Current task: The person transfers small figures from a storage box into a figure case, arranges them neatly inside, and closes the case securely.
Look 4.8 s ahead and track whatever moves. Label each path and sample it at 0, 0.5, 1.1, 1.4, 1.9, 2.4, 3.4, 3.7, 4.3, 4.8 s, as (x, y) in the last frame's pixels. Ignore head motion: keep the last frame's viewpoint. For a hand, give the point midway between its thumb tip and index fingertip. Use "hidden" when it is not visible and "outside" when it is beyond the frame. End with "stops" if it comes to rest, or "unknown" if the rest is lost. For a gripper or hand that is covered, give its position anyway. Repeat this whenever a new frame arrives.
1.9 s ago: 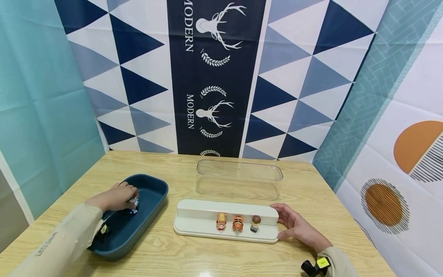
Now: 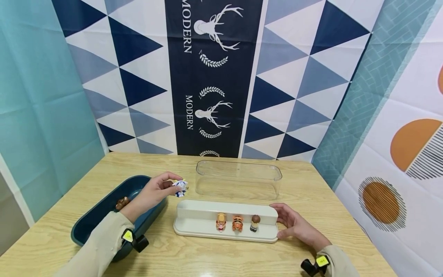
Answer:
white and blue figurine: (181, 188) (195, 199) (208, 220) stops
left hand: (189, 184) (203, 196) (216, 216) (218, 220) (217, 222) (215, 220) (201, 214) (186, 200) (163, 183) (144, 189)

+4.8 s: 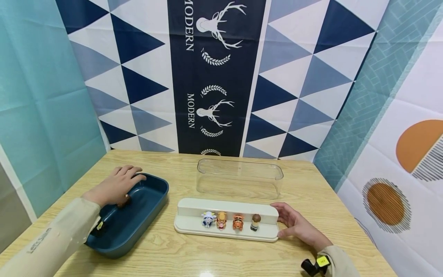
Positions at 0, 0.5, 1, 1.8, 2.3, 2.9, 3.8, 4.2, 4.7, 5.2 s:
dark brown figurine: hidden hidden hidden (145, 180) (160, 176) (174, 181) (192, 215) (194, 218) stops
left hand: (145, 187) (140, 195) (138, 200) (155, 182) (172, 177) (183, 180) (202, 215) (205, 219) (206, 223) (204, 217)

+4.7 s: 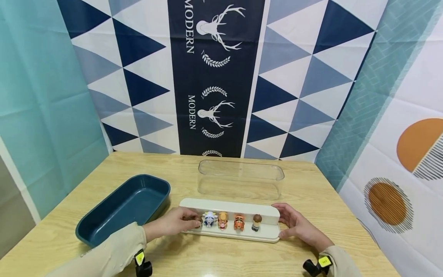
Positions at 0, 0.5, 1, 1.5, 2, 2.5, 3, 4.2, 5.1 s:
left hand: (207, 224) (205, 217) (205, 215) (202, 202) (195, 213) (190, 215) stops
right hand: (282, 220) (282, 220) (282, 220) (282, 220) (281, 219) (282, 219) (282, 219) (280, 178) (285, 179)

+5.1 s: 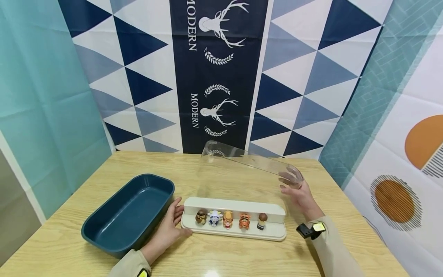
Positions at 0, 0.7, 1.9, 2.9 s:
clear plastic case cover: (249, 175) (239, 198) (235, 209) (234, 210)
right hand: (290, 178) (286, 196) (279, 207) (279, 211)

